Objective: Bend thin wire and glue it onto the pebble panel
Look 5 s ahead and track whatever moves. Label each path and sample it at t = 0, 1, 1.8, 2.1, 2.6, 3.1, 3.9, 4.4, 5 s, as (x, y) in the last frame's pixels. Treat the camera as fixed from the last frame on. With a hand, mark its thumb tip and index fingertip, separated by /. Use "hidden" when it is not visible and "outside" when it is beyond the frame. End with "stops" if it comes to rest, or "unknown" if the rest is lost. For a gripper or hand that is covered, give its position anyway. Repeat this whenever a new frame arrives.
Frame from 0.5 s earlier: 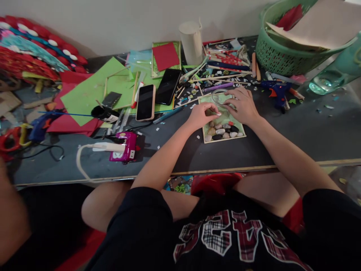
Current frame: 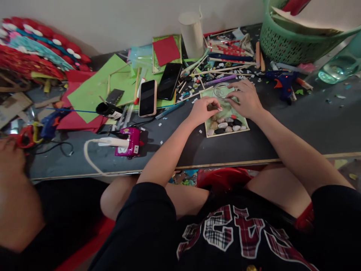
left hand: (218, 111)/(219, 111) (220, 101)/(218, 92) (216, 99)/(218, 98) (217, 100)/(218, 100) (217, 100)/(215, 103) (221, 103)/(217, 103) (221, 103)/(219, 102) (224, 106)/(220, 104) (221, 106)/(221, 107)
right hand: (224, 100)/(224, 101) (221, 105)/(219, 102) (222, 106)/(221, 105) (221, 106)/(222, 105) (221, 106)/(222, 104) (222, 104)/(219, 104) (223, 104)/(220, 104) (224, 104)/(222, 106) (225, 106)/(228, 110)

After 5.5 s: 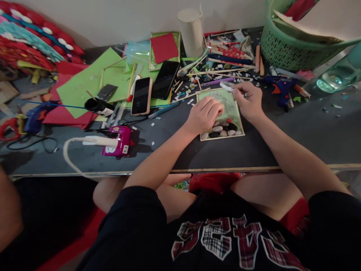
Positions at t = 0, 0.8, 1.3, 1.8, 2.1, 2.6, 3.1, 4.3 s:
thin white tape-like ring: (228, 87) (217, 88) stops
left hand: (220, 111)/(219, 111) (215, 102)/(217, 104) (215, 99)/(218, 102) (218, 112)/(219, 109) (217, 116)/(214, 116) (214, 115)/(212, 120) (215, 117)/(217, 121) (211, 119)/(216, 120)
right hand: (231, 92)/(227, 96) (218, 101)/(219, 102) (221, 101)/(221, 100) (221, 103)/(222, 102) (220, 104)/(222, 103) (221, 103)/(221, 104) (219, 105)/(221, 106) (219, 105)/(221, 107)

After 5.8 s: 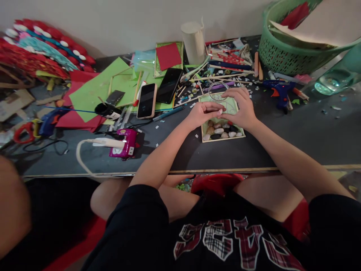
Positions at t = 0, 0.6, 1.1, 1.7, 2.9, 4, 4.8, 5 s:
small white pebble: (221, 111) (218, 105) (220, 105) (220, 104) (220, 105) (216, 105) (216, 108) (216, 116)
left hand: (224, 114)/(224, 109) (221, 107)/(221, 103) (222, 107)/(221, 103) (223, 108)/(221, 103) (223, 108)/(223, 102) (220, 109)/(219, 103) (220, 111)/(216, 107) (220, 117)/(215, 115)
right hand: (215, 117)/(219, 98) (223, 106)/(223, 104) (221, 108)/(221, 107) (220, 107)/(221, 105) (217, 111)/(223, 101) (219, 108)/(224, 101) (219, 108)/(224, 96) (229, 99)/(235, 85)

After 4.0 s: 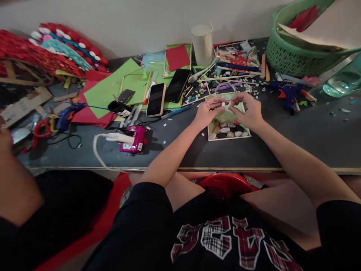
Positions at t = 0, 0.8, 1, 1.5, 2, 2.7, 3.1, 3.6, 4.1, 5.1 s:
small white pebble: (223, 105) (223, 108) (223, 115) (222, 120) (222, 120) (222, 121) hidden hidden hidden hidden
left hand: (227, 108)/(226, 103) (227, 110)/(222, 107) (227, 116)/(222, 114) (223, 119)/(221, 119) (223, 119)/(222, 120) (214, 98)/(215, 98) (224, 118)/(225, 111) (220, 106)/(220, 101) stops
right hand: (227, 107)/(231, 101) (226, 107)/(231, 96) (236, 99)/(243, 86) (242, 95)/(250, 81) (244, 93)/(250, 82) (243, 95)/(242, 91) (229, 102)/(229, 101) (227, 100)/(224, 104) (227, 105)/(224, 104) (227, 104)/(226, 104)

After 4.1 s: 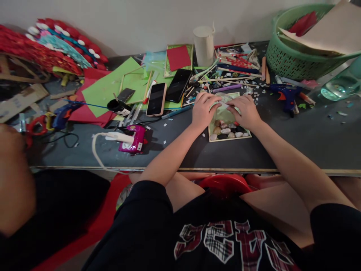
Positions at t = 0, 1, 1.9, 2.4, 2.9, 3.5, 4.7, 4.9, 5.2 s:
thin white tape-like ring: (226, 101) (231, 95) (234, 112) (235, 112) (237, 100) (232, 106) (232, 100) stops
left hand: (222, 104)/(220, 100) (223, 106)/(222, 100) (228, 114)/(223, 117) (229, 111)/(224, 116) (209, 99)/(216, 98) (206, 97)/(207, 108) (223, 107)/(222, 96) (225, 108)/(225, 102) (223, 107)/(223, 108)
right hand: (227, 107)/(224, 106) (227, 106)/(226, 106) (231, 114)/(237, 116) (233, 114)/(235, 115) (243, 104)/(242, 108) (237, 110)/(235, 111) (230, 107)/(229, 109) (227, 108)/(227, 109) (227, 109)/(225, 110)

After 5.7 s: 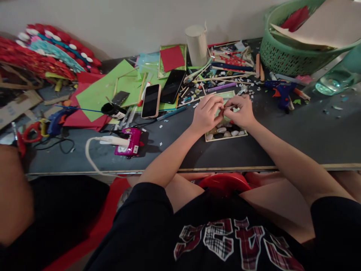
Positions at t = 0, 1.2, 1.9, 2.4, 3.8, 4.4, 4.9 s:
thin white tape-like ring: (231, 108) (221, 102) stops
left hand: (222, 111)/(222, 111) (214, 109)/(220, 104) (189, 92)/(191, 89) (198, 93)/(197, 85) (216, 104)/(219, 109) (222, 109)/(218, 108) (222, 109)/(219, 109)
right hand: (225, 110)/(226, 113) (220, 102)/(222, 103) (226, 99)/(225, 95) (225, 101)/(224, 97) (219, 109)/(222, 95) (220, 109)/(219, 99) (222, 111)/(220, 94)

